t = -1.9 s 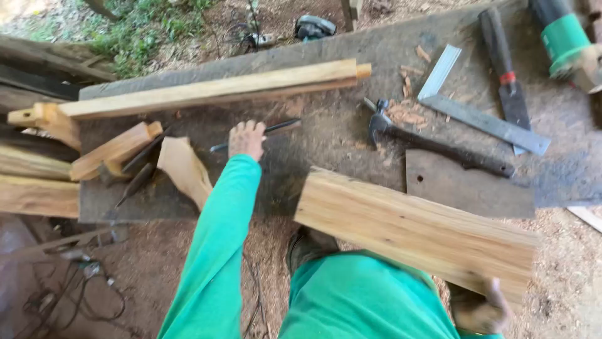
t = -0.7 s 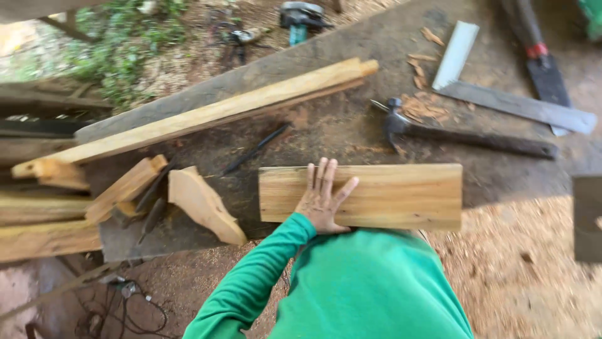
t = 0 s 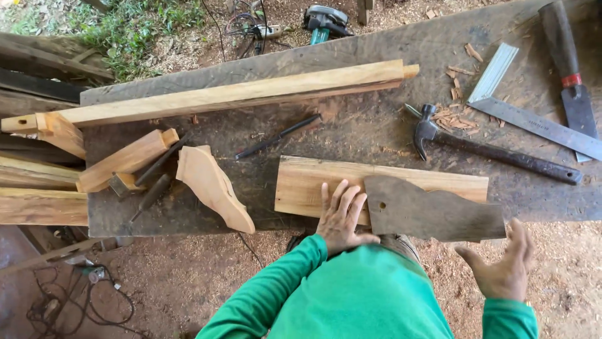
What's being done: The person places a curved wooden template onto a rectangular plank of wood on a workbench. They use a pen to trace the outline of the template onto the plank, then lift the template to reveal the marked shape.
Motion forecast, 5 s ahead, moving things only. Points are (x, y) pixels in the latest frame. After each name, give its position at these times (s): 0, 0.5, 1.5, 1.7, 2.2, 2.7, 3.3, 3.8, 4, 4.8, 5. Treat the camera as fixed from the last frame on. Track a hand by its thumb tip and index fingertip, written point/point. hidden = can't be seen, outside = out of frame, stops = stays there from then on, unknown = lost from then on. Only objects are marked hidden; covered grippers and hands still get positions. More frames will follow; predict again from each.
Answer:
left hand: (378, 240)/(363, 194) (379, 227)/(370, 191) (376, 226)/(368, 190) (375, 226)/(368, 190) (377, 224)/(370, 189) (377, 224)/(369, 191) (370, 223)/(367, 192) (370, 222)/(366, 191) (371, 219)/(366, 190) stops
right hand: (457, 255)/(511, 223) (466, 244)/(495, 224) (460, 249)/(502, 220) (456, 249)/(499, 219) (449, 251)/(497, 225) (452, 253)/(499, 228) (452, 248)/(495, 222) (449, 245)/(492, 222) stops

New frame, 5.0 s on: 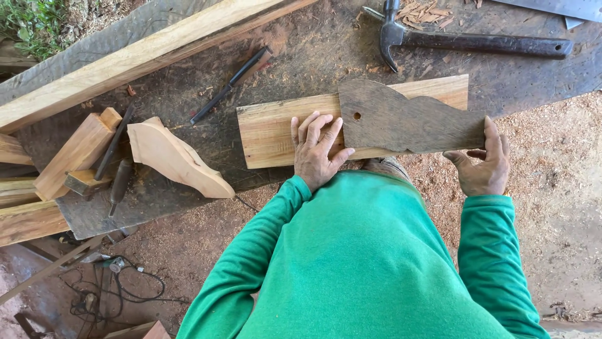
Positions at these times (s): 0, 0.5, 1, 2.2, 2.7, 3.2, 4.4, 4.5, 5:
rectangular light wooden plank: (354, 122) (356, 124) (354, 121) (354, 120) (355, 116) (358, 112) (354, 121) (353, 120) (341, 126)
dark curved wooden template: (407, 121) (406, 122) (407, 120) (407, 120) (410, 118) (413, 116) (402, 121) (401, 120) (395, 122)
left hand: (354, 150)/(341, 119) (353, 151)/(341, 121) (345, 158)/(342, 87) (344, 149)/(341, 82) (346, 149)/(345, 82) (348, 147)/(344, 81) (343, 148)/(339, 84) (343, 147)/(338, 83) (336, 152)/(328, 87)
right hand: (444, 153)/(486, 117) (473, 142)/(484, 129) (474, 142)/(480, 138) (476, 142)/(480, 137) (481, 140)/(484, 132) (483, 137)/(486, 132) (478, 139)/(481, 141) (478, 139)/(481, 141) (473, 141)/(477, 136)

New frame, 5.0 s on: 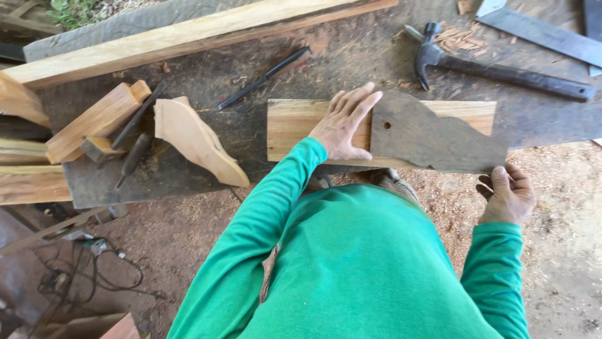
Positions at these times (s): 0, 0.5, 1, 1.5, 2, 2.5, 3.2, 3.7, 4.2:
rectangular light wooden plank: (379, 134) (390, 130) (392, 138) (399, 135) (400, 134) (401, 132) (411, 126) (405, 130) (405, 130)
dark curved wooden template: (433, 138) (443, 140) (442, 143) (450, 141) (451, 139) (453, 139) (460, 135) (453, 132) (449, 140)
left hand: (368, 159)/(376, 94) (353, 169)/(324, 129) (385, 162)/(374, 127) (391, 159)/(385, 124) (392, 159)/(385, 124) (391, 158)/(383, 123) (397, 151)/(387, 115) (392, 130)/(385, 107) (388, 138)/(379, 119)
right hand: (505, 169)/(508, 166) (513, 166)/(518, 152) (481, 179)/(510, 140) (483, 182)/(517, 141) (486, 180)/(519, 141) (485, 182)/(536, 137) (498, 184)/(499, 179) (518, 165)/(517, 152) (514, 162)/(514, 152)

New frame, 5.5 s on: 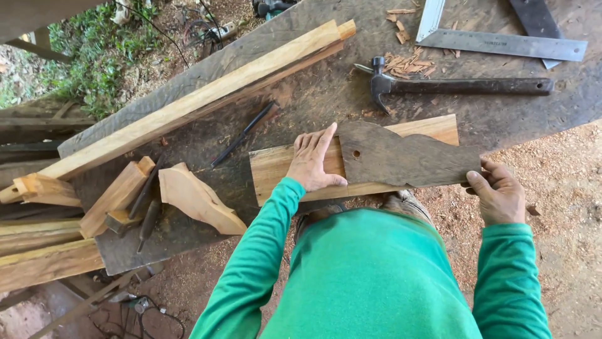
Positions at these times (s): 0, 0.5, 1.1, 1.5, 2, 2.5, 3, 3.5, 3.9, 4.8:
rectangular light wooden plank: (356, 161) (356, 162) (338, 165) stops
dark curved wooden template: (404, 158) (409, 153) (383, 146) (384, 149) (388, 152) (388, 152) stops
left hand: (346, 186)/(333, 124) (338, 211)/(323, 149) (316, 134)/(313, 125) (316, 135)/(315, 129) (317, 140)/(316, 133) (318, 141)/(316, 134) (321, 138)/(319, 134) (320, 137)/(319, 132) (318, 137)/(318, 134) (320, 141)/(319, 137)
right hand: (472, 175)/(478, 158) (496, 182)/(493, 168) (409, 192)/(415, 185) (447, 160)/(459, 154) (445, 164)/(452, 157) (445, 164)/(450, 159) (441, 166)/(450, 162) (441, 166)/(451, 163) (440, 167)/(449, 164) (441, 171)/(449, 167)

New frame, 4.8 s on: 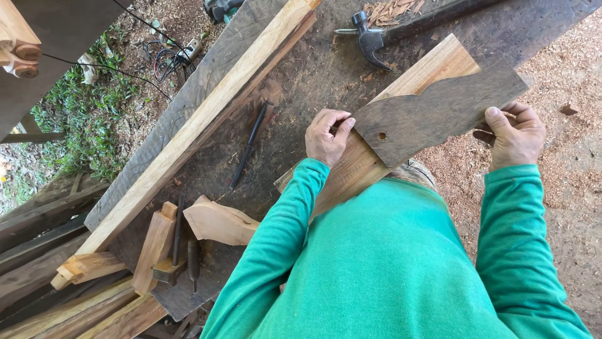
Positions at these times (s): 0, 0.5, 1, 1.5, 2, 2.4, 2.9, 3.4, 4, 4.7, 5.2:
rectangular light wooden plank: (381, 137) (381, 137) (381, 137) (381, 137) (381, 137) (381, 137) (386, 134) (373, 141) stops
dark curved wooden template: (435, 111) (435, 113) (432, 113) (430, 112) (431, 113) (436, 121) (440, 121) (432, 123) (426, 125) stops
left hand: (351, 122)/(349, 118) (353, 123)/(350, 119) (352, 124)/(348, 121) (351, 123)/(347, 121) (350, 121)/(347, 120) (356, 119)/(353, 117) (402, 170)/(380, 161) (394, 175)/(380, 169) stops
right hand: (494, 111)/(501, 105) (504, 110)/(508, 106) (500, 105)/(508, 88) (497, 105)/(504, 90) (499, 106)/(519, 79) (505, 116)/(507, 94) (516, 99)/(516, 92) (517, 103)/(519, 98) (514, 99)/(510, 91) (508, 134)/(496, 80) (509, 125)/(493, 78)

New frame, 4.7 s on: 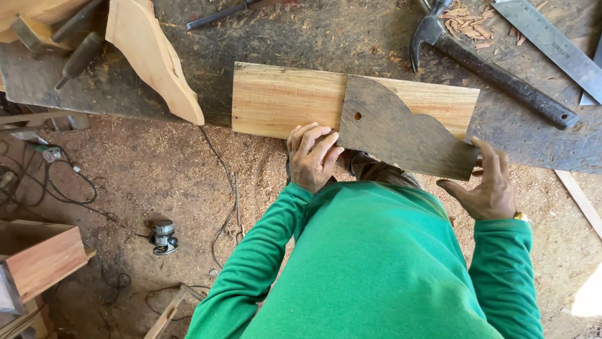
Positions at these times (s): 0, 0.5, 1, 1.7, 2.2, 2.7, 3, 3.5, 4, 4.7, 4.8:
dark curved wooden template: (400, 133) (399, 129) (400, 128) (406, 129) (411, 121) (403, 122) (403, 124) (403, 127) (403, 122) stops
right hand: (440, 184)/(473, 138) (446, 179)/(472, 135) (447, 179)/(480, 134) (472, 150)/(471, 138) (488, 133)/(483, 123) (472, 139)/(467, 132) (468, 139)/(463, 132) (467, 142)/(464, 134) (467, 139)/(465, 130) stops

